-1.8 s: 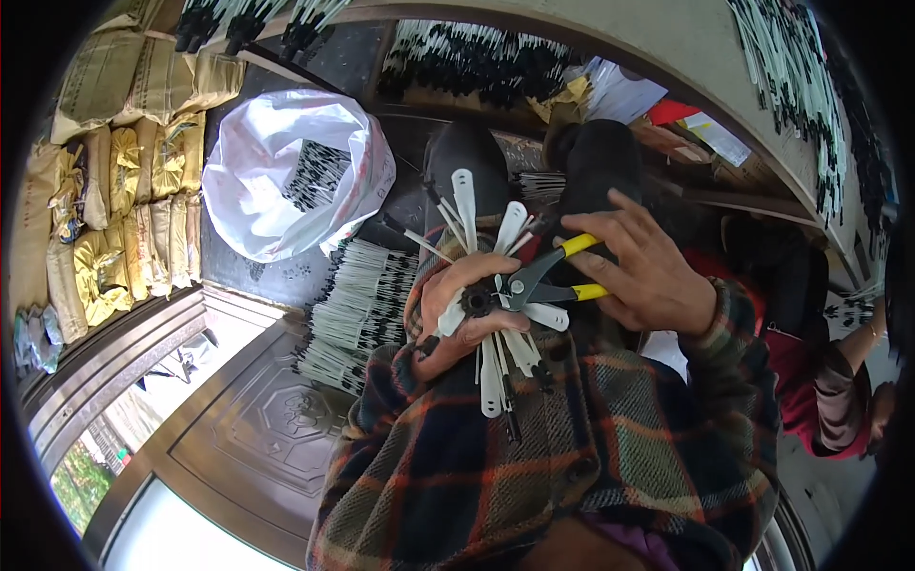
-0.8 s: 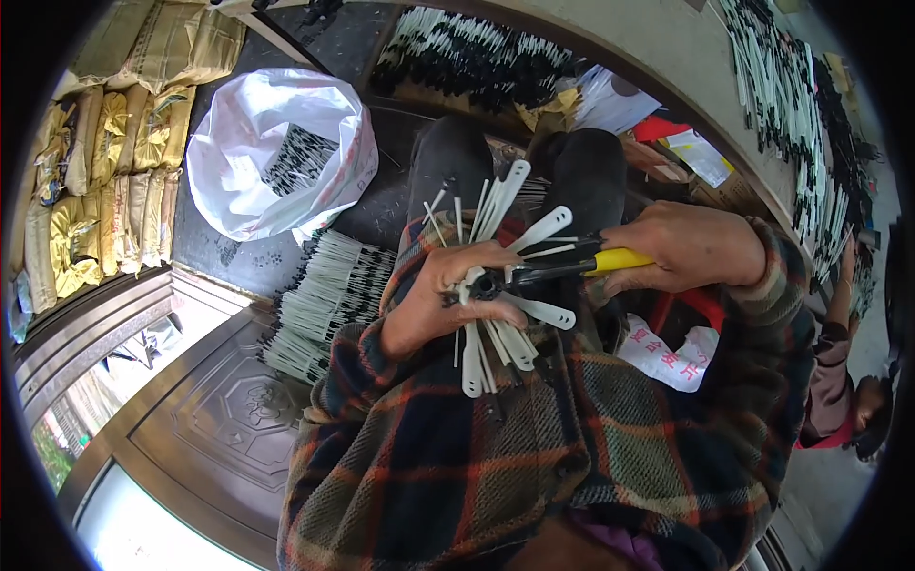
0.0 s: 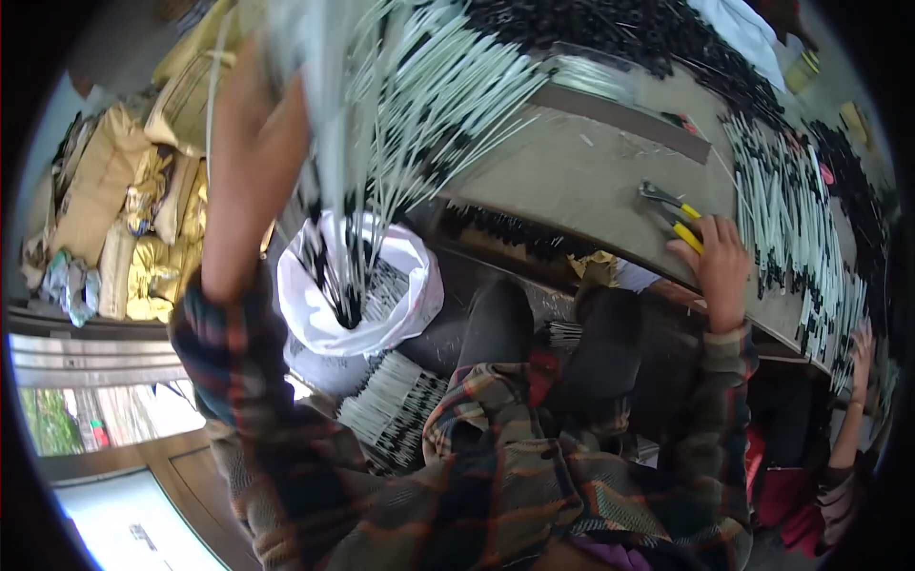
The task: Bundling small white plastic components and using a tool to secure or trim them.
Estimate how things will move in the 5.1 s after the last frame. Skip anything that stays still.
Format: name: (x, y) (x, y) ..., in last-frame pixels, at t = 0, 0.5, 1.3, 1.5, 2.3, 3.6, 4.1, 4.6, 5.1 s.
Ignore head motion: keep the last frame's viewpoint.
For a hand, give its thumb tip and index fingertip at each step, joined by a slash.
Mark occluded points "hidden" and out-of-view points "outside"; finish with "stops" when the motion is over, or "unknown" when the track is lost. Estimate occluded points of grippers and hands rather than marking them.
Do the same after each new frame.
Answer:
large bundle of white and black ribs: (436, 97) (436, 97) (433, 102) (429, 104) (479, 124) (482, 161) (475, 163) (495, 151) (495, 151)
left hand: (336, 73)/(328, 49) (549, 66)/(523, 29) (331, 121)/(343, 131) (331, 116)/(368, 121) (390, 64)/(403, 82) (379, 118)/(394, 120) (384, 120)/(388, 116) (315, 256)/(312, 243) (426, 357)/(428, 364)
right hand: (679, 243)/(704, 231) (668, 246)/(692, 229) (476, 129)/(480, 85) (473, 122)/(473, 80) (553, 100)/(547, 88) (562, 335)/(571, 295) (445, 350)/(425, 329) (645, 295)/(640, 292) (642, 262)/(648, 254)

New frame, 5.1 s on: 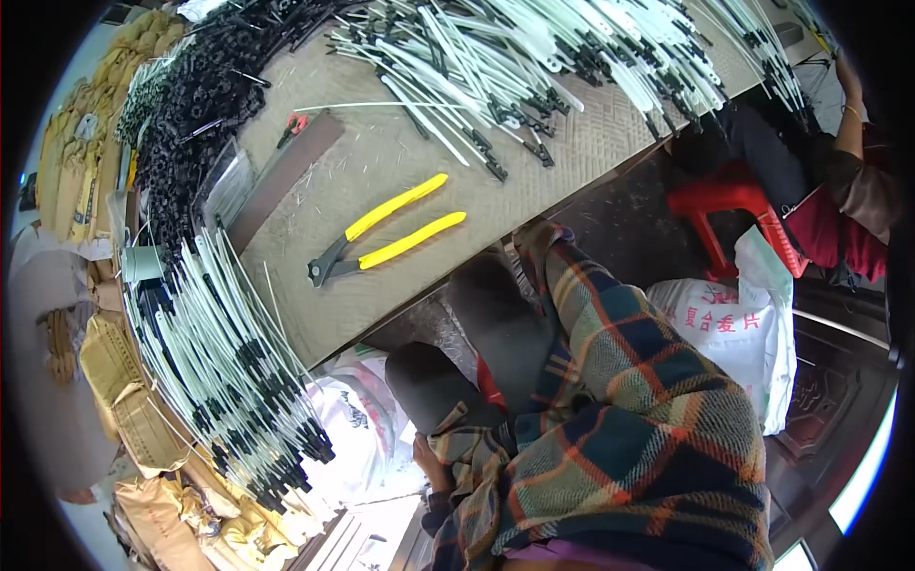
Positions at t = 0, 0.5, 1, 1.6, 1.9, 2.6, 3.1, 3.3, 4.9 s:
white plastic tie strip: hidden (536, 203) (547, 304) (534, 307) (525, 283) (555, 264) (604, 331) (477, 480) (233, 504)
left hand: (417, 435)/(427, 434) (421, 419)/(406, 419) (549, 347)/(566, 320) (546, 359)/(545, 353) (553, 351)/(546, 353) (584, 389)/(575, 389) (558, 461)/(551, 462) (422, 528)/(438, 524) (230, 510)/(227, 481)
right hand: (487, 187)/(486, 174) (535, 214)/(541, 217) (582, 351)/(576, 339) (578, 365)/(578, 361) (496, 211)/(494, 215) (574, 307)/(573, 306) (626, 335)/(622, 325) (639, 304)/(643, 302) (226, 461)/(229, 426)

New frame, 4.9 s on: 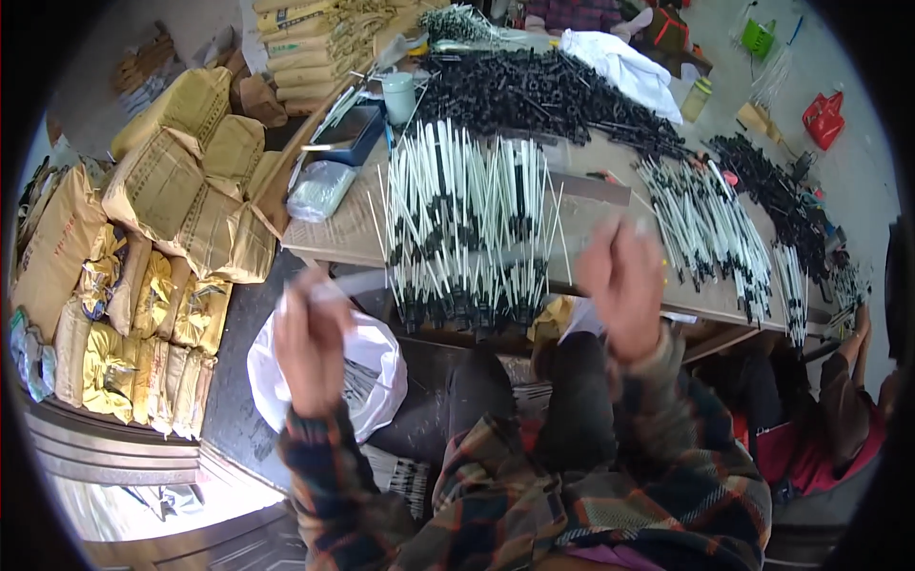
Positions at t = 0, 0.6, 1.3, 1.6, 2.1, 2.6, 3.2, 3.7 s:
large bundle of white and black ribs: (466, 226) (449, 226) (457, 281) (458, 311) (479, 86) (466, 130) (497, 200) (466, 486)
white plastic tie strip: (375, 281) (436, 209) (463, 364) (491, 390) (475, 201) (474, 212) (586, 263) (458, 390)
left hand: (295, 292)/(335, 271) (385, 234)/(385, 245) (407, 305)/(421, 297) (419, 330)/(436, 308) (380, 96)/(403, 92) (395, 137)/(412, 131) (395, 180)/(420, 173) (438, 416)/(456, 414)
right hand: (617, 236)/(597, 232) (514, 244)/(516, 244) (527, 290)/(510, 288) (535, 301)/(517, 292) (568, 86)/(540, 81) (547, 115)/(530, 105) (620, 260)/(581, 253) (486, 429)/(470, 431)

